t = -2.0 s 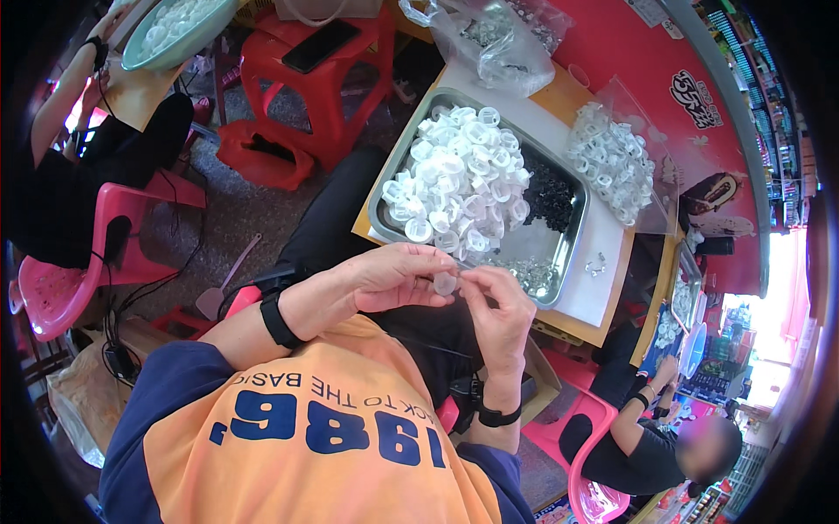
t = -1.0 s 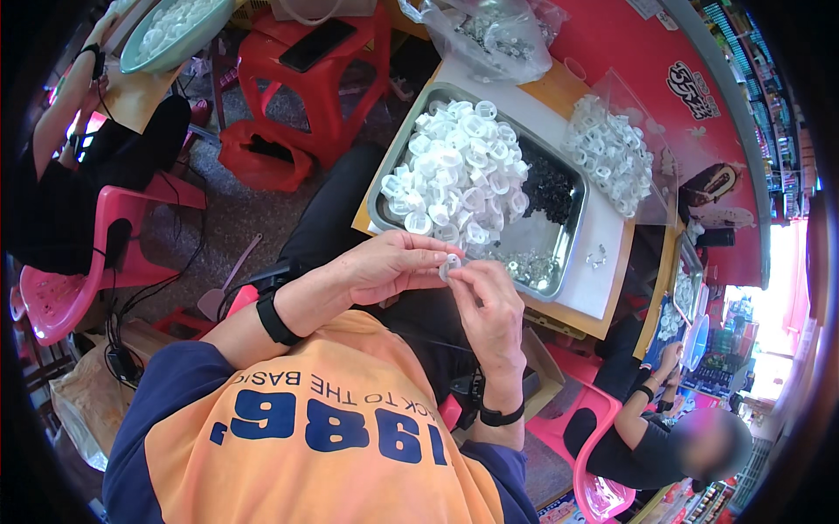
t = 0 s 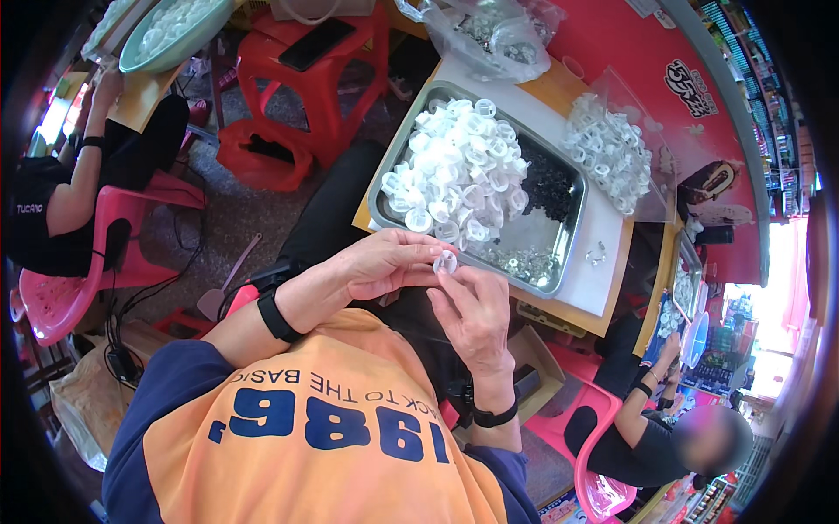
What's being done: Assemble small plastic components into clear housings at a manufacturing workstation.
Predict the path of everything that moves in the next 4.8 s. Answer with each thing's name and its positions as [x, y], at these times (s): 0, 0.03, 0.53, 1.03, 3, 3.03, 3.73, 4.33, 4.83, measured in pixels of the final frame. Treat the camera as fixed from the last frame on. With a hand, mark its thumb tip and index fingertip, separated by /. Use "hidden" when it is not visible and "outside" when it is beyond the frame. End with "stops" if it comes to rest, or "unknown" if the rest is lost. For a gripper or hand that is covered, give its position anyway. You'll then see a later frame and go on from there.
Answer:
left hand: [436, 245]/[452, 250] [436, 245]/[452, 250] [440, 244]/[460, 249] [437, 266]/[448, 261] [441, 264]/[446, 261] [441, 264]/[446, 261] [443, 280]/[459, 260] [440, 263]/[447, 253] [442, 270]/[442, 265]
right hand: [433, 290]/[442, 268] [433, 290]/[442, 268] [479, 271]/[487, 255] [448, 273]/[459, 257] [452, 272]/[456, 267] [452, 271]/[456, 267] [454, 274]/[468, 263] [455, 272]/[464, 260] [452, 275]/[458, 269]

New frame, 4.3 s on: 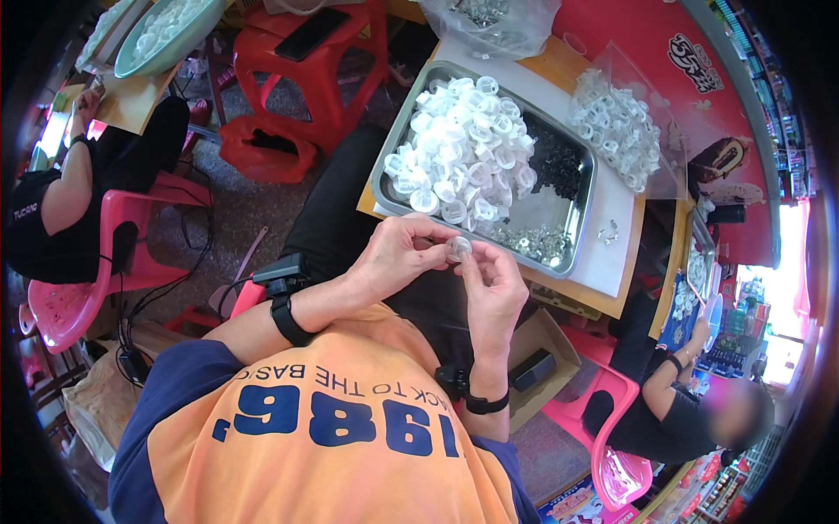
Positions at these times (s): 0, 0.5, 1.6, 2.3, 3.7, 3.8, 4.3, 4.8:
left hand: [449, 245]/[456, 234] [451, 252]/[451, 247] [450, 259]/[458, 241] [450, 262]/[456, 245] [440, 245]/[458, 239] [440, 239]/[461, 239] [426, 228]/[444, 229] [429, 223]/[446, 223]
right hand: [464, 253]/[473, 241] [462, 256]/[468, 251] [461, 259]/[469, 253] [462, 261]/[472, 259] [461, 246]/[464, 239] [497, 241]/[493, 231] [511, 222]/[514, 218] [548, 224]/[548, 220]

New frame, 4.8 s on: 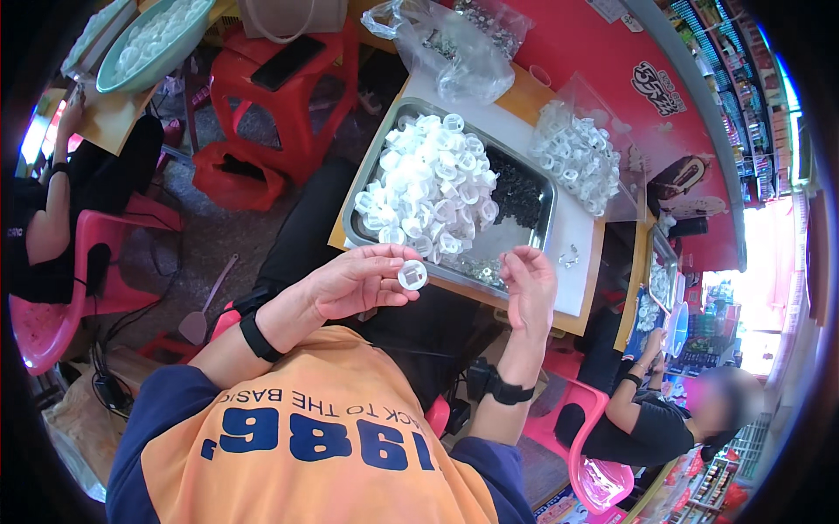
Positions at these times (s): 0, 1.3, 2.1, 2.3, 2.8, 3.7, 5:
clear round plastic housing: [412, 275] [402, 345] [392, 326] [391, 324] [388, 326] [389, 331] [390, 307]
thin metal contact strip: hidden [439, 332] [435, 307] [420, 314] [394, 317] [389, 319] hidden
left hand: [398, 257]/[414, 257] [390, 328]/[416, 326] [381, 305]/[402, 310] [380, 304]/[398, 313] [376, 308]/[394, 309] [380, 311]/[394, 314] [375, 312]/[378, 304]
right hand: [510, 253]/[510, 249] [438, 337]/[443, 325] [444, 305]/[433, 298] [431, 314]/[424, 304] [398, 323]/[403, 315] [395, 327]/[400, 321] [390, 313]/[395, 310]

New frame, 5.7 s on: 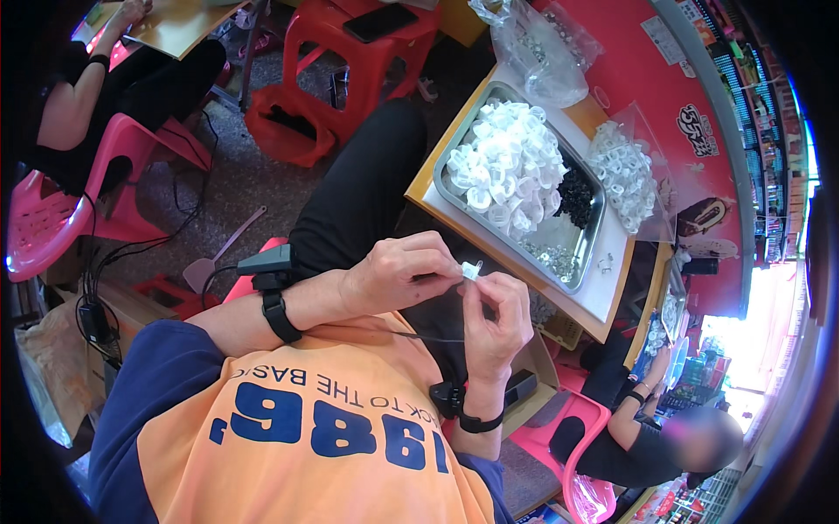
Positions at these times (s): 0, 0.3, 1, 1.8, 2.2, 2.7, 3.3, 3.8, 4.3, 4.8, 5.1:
clear round plastic housing: [471, 271] [472, 271] [532, 280] hidden hidden hidden hidden hidden hidden hidden hidden
clear round plastic housing: hidden hidden hidden [546, 205] [537, 234] [527, 247] [511, 259] [503, 264] [497, 263] [492, 259] [502, 245]
left hand: [450, 279]/[454, 269] [452, 280]/[454, 271] [439, 255]/[442, 250] [484, 199]/[479, 200] [527, 212]/[521, 226] [527, 231]/[528, 232] [507, 262]/[513, 249] [501, 262]/[506, 254] [496, 258]/[500, 251] [490, 251]/[494, 246] [504, 235]/[507, 232]
right hand: [464, 282]/[480, 283] [466, 284]/[481, 283] [543, 278]/[543, 274] [539, 214]/[554, 199] [533, 249]/[554, 223] [524, 260]/[548, 233] [519, 269]/[531, 255] [531, 248]/[533, 244] [545, 250]/[546, 249] [517, 244]/[522, 244] [550, 241]/[547, 237]

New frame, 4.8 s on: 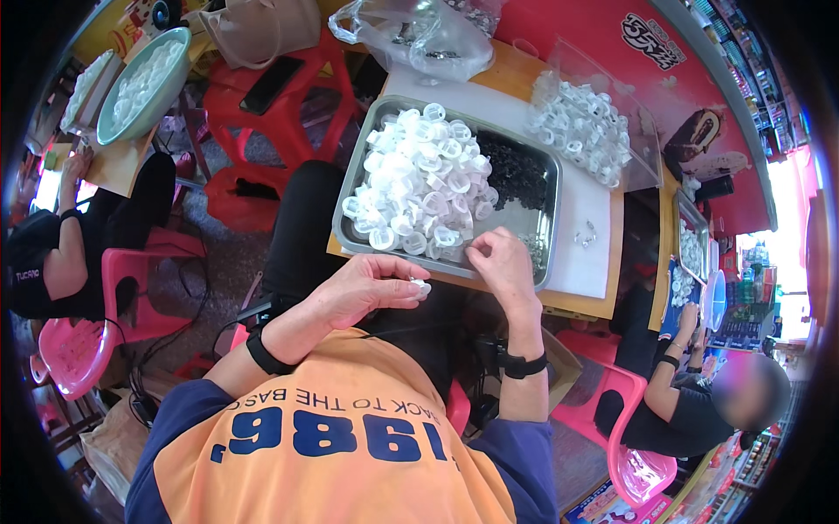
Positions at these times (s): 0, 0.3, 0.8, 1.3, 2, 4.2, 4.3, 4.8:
clear round plastic housing: [419, 288] [420, 275] [426, 276] [431, 277] [426, 278] [420, 266] stops
thin metal contact strip: hidden [483, 248] [452, 261] [443, 262] [439, 260] hidden hidden hidden
left hand: [412, 284]/[423, 273] [415, 267]/[427, 257] [437, 252]/[445, 250] [432, 258]/[434, 262] [426, 254]/[429, 260] [408, 262]/[428, 250] stops
right hand: [466, 252]/[475, 248] [492, 242]/[488, 239] [458, 262]/[453, 254] [447, 269]/[442, 261] [447, 273]/[446, 264] [430, 284]/[427, 272] [427, 285]/[425, 269] [422, 286]/[420, 268]

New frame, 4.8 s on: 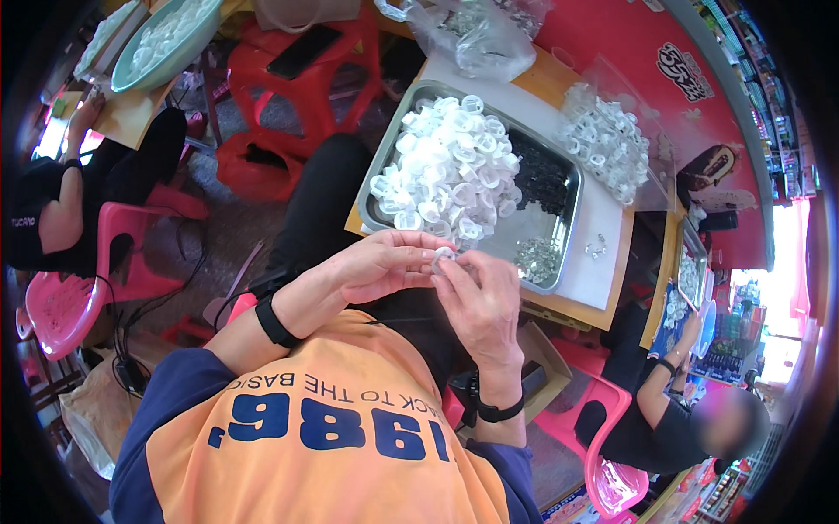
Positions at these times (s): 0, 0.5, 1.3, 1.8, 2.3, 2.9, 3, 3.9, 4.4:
clear round plastic housing: [443, 258] [438, 263] [435, 263] [432, 260] [435, 260] [435, 264] [437, 264] [435, 267] [433, 273]
thin metal contact strip: hidden hidden [541, 242] [543, 219] [550, 241] [530, 244] [525, 249] [454, 253] [442, 252]
left hand: [432, 251]/[449, 244] [426, 249]/[446, 249] [422, 246]/[444, 249] [420, 245]/[441, 247] [423, 244]/[443, 247] [423, 247]/[444, 249] [424, 248]/[446, 250] [424, 240]/[443, 255] [424, 245]/[442, 260]
right hand: [442, 276]/[444, 257] [531, 216]/[532, 211] [549, 243]/[551, 249] [542, 219]/[540, 219] [555, 244]/[551, 232] [538, 250]/[534, 236] [529, 251]/[525, 237] [472, 262]/[479, 251] [449, 270]/[451, 257]

